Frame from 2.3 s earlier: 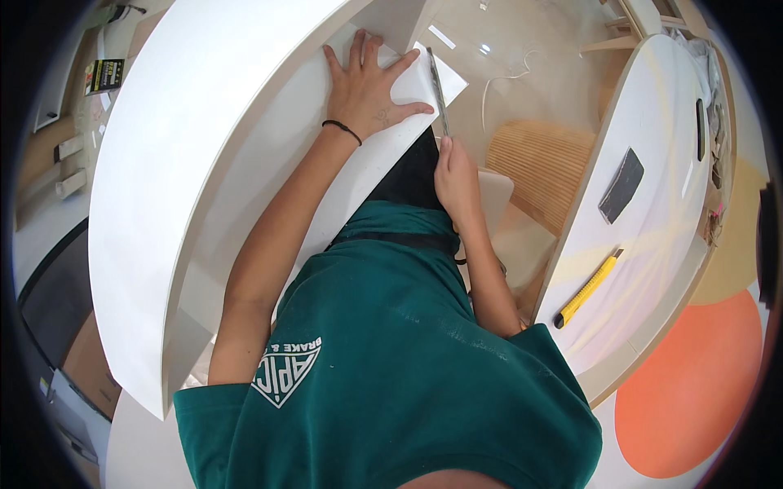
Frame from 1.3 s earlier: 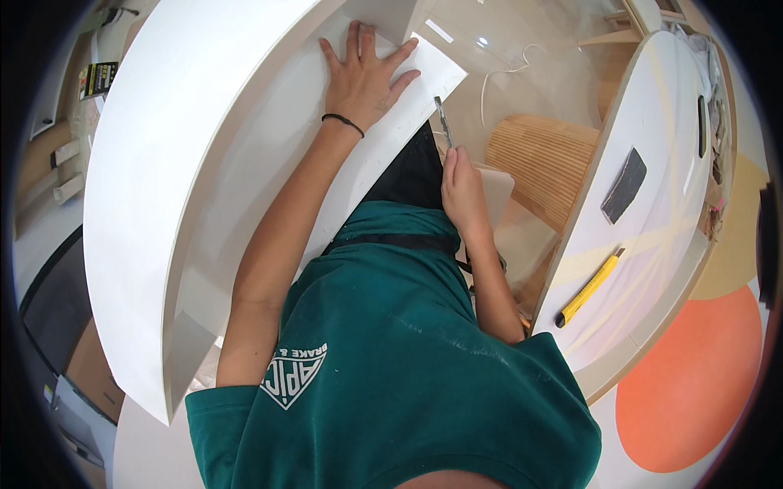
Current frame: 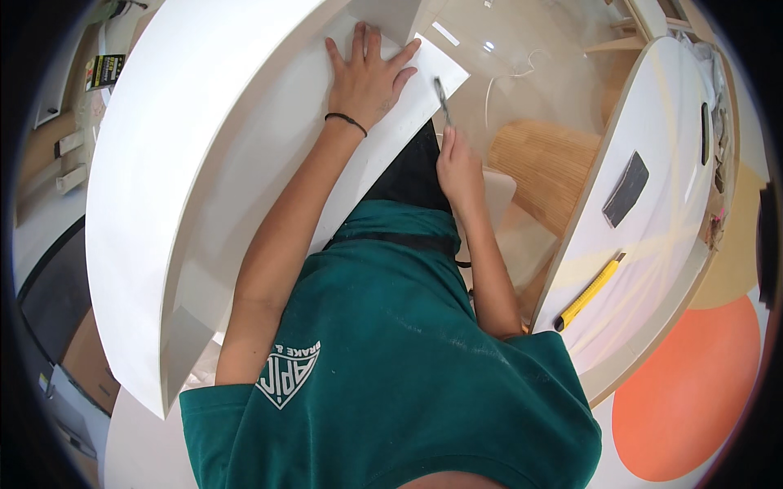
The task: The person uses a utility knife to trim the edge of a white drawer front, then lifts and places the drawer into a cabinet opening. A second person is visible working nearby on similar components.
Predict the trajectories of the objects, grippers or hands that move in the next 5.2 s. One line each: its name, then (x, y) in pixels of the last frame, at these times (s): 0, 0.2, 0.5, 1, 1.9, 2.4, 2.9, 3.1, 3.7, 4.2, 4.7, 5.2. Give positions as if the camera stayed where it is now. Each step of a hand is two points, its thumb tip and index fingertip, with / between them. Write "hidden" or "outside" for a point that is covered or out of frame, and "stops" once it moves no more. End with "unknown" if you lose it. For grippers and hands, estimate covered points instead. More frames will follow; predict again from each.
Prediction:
white wooden drawer: (251, 183) (252, 181) (249, 182) (245, 185) (245, 184) (244, 180) (241, 178) (240, 175) (249, 167) (277, 172) (303, 164) (296, 178)
metal file with black and yellow handle: (448, 122) (444, 118) (446, 116) (444, 102) (447, 97) (449, 113) (469, 104) (472, 120) (454, 132) (447, 136) (450, 119) (459, 96)
left hand: (411, 69)/(419, 42) (411, 69)/(418, 43) (398, 64)/(403, 44) (390, 62)/(391, 43) (387, 63)/(384, 47) (388, 60)/(383, 45) (391, 61)/(385, 42) (414, 94)/(413, 78) (426, 89)/(425, 79) (241, 51)/outside (257, 36)/outside (241, 54)/outside
right hand: (448, 124)/(447, 138) (446, 120)/(446, 133) (446, 119)/(445, 131) (439, 119)/(442, 130) (442, 117)/(445, 128) (448, 121)/(449, 136) (470, 107)/(467, 119) (470, 125)/(463, 138) (455, 137)/(453, 149) (445, 143)/(451, 157) (450, 123)/(454, 137) (458, 107)/(462, 120)

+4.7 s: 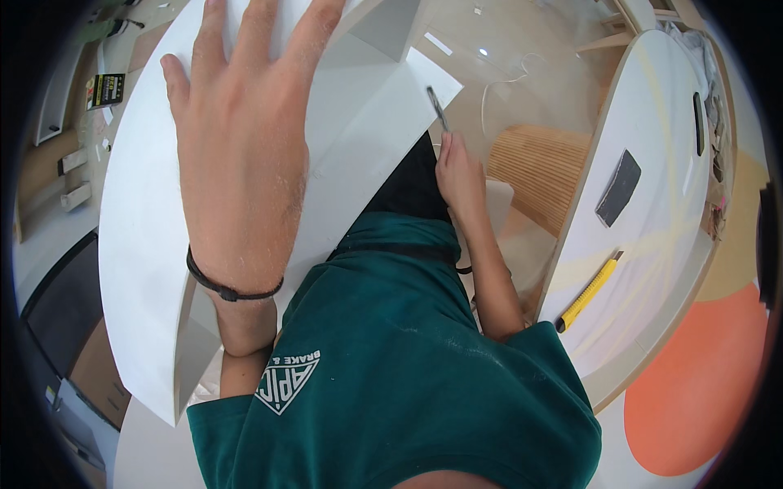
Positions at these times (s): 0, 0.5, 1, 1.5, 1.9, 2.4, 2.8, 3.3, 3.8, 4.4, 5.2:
white wooden drawer: (306, 183) (300, 196) (268, 216) (257, 217) (254, 218) (229, 178) (238, 166) (234, 183) (248, 186) (249, 153) (245, 183)
metal file with black and yellow handle: (445, 130) (453, 107) (444, 150) (440, 147) (444, 119) (457, 122) (450, 89) (445, 91) (437, 90) (436, 103) (450, 135)
left hand: (258, 68)/outside (244, 84)/outside (267, 40)/outside (267, 35)/outside (251, 34)/outside (286, 22)/outside outside outside (285, 26)/outside (268, 36)/outside (227, 59)/outside
right hand: (445, 134)/(450, 147) (452, 118)/(457, 130) (444, 156)/(450, 168) (441, 150)/(444, 163) (443, 124)/(447, 134) (436, 111)/(452, 105) (423, 89)/(447, 74) (419, 96)/(448, 64) (409, 94)/(439, 65) (407, 104)/(440, 73) (452, 147)/(446, 150)

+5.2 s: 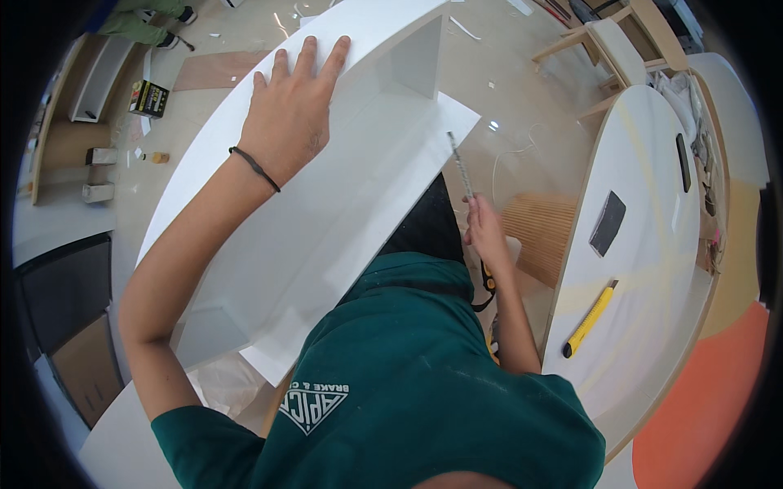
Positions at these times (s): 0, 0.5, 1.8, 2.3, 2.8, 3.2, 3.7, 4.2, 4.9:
metal file with black and yellow handle: (470, 193) (456, 167) (455, 168) (461, 144) (464, 136) (459, 149) (453, 160) (457, 164) (470, 161)
left hand: (312, 99)/(354, 41) (304, 90)/(350, 47) (337, 91)/(376, 33) (341, 83)/(380, 26) stops
right hand: (472, 202)/(466, 207) (459, 174)/(459, 180) (454, 172)/(453, 187) (456, 152)/(458, 166) (458, 145)/(459, 160) (458, 154)/(460, 167) (455, 167)/(455, 181) (455, 168)/(458, 182) (468, 165)/(467, 180)

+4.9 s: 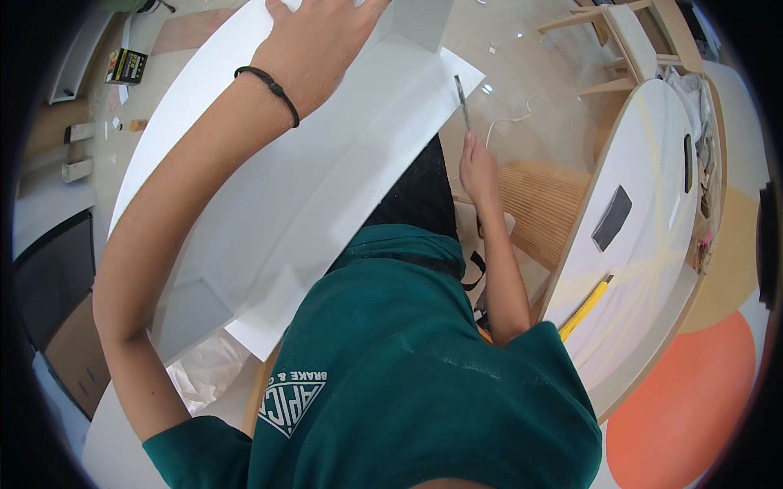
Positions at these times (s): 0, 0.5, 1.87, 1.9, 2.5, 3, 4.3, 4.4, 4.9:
white wooden drawer: (294, 171) (296, 169) (299, 160) (297, 160) (296, 155) (302, 157) (289, 148) (287, 148) (301, 101)
metal file with black and yellow handle: (469, 130) (463, 118) (460, 109) (464, 107) (470, 101) (631, 254) (628, 256) (653, 259) (493, 89)
left hand: (324, 36)/outside (318, 35)/outside (296, 35)/outside (295, 34)/outside (295, 31)/outside (303, 9)/outside (277, 24)/outside (273, 26)/outside (231, 51)/outside
right hand: (467, 134)/(463, 149) (463, 123)/(459, 138) (456, 122)/(453, 135) (460, 116)/(457, 130) (472, 98)/(469, 110) (629, 256)/(629, 256) (628, 255)/(628, 256) (646, 260)/(644, 254) (477, 71)/(486, 84)

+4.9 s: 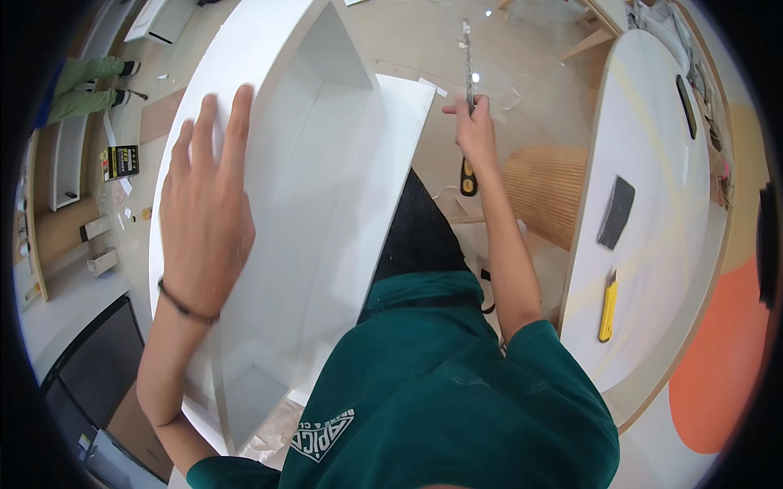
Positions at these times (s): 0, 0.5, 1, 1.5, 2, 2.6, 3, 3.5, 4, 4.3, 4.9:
white wooden drawer: (284, 220) (296, 172) (326, 147) (345, 170) (385, 135) (377, 146) stops
metal file with black and yellow handle: (471, 108) (464, 111) (478, 130) (492, 158) (484, 167) (465, 169) (463, 182) (466, 161) stops
left hand: (203, 188)/(247, 89) (310, 29)/outside (300, 61)/outside (318, 102)/(357, 20) (357, 67)/(371, 21) (329, 74)/(344, 27) (325, 77)/(343, 27) (323, 79)/(343, 27) (320, 77)/(344, 24) (323, 79)/(348, 26) (332, 80)/(362, 26)
right hand: (449, 96)/(463, 103) (430, 106)/(453, 103) (442, 132)/(456, 121) (457, 155)/(471, 145) (482, 176)/(477, 179) (462, 173)/(467, 187) (463, 185)/(463, 199) (466, 164)/(467, 180) stops

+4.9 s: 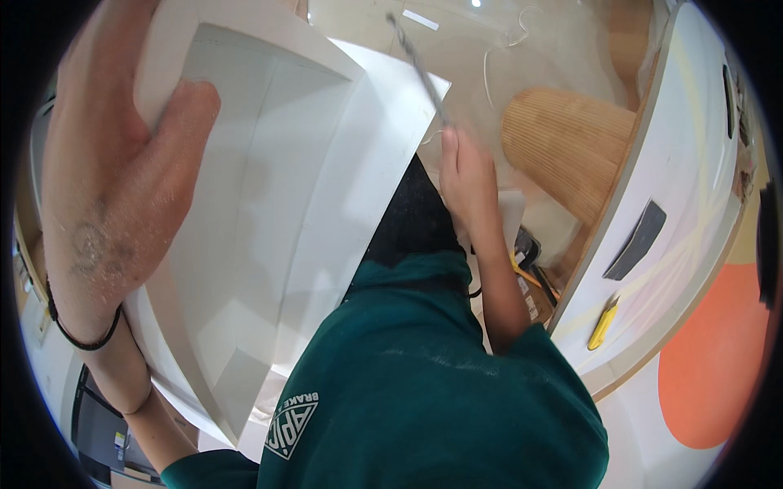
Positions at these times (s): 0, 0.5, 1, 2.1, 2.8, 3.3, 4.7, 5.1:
white wooden drawer: (254, 193) (259, 193) (264, 198) (240, 169) (234, 201) (225, 207) (231, 210) (231, 210)
metal file with black and yellow handle: (445, 121) (447, 150) (450, 150) (469, 106) (465, 134) (435, 143) (427, 78) (427, 108)
left hand: (178, 109)/(197, 7) (187, 109)/(207, 9) (198, 112)/(218, 10) (215, 272)/(237, 199) (396, 106)/(408, 60) (409, 81)/(387, 61) (383, 86)/(379, 59) (376, 82)/(375, 54)
right hand: (446, 132)/(448, 147) (445, 155)/(450, 171) (447, 151)/(451, 165) (417, 110)/(449, 98) (458, 149)/(452, 145) (437, 151)/(438, 160) (429, 95)/(431, 110) (426, 117)/(432, 131)

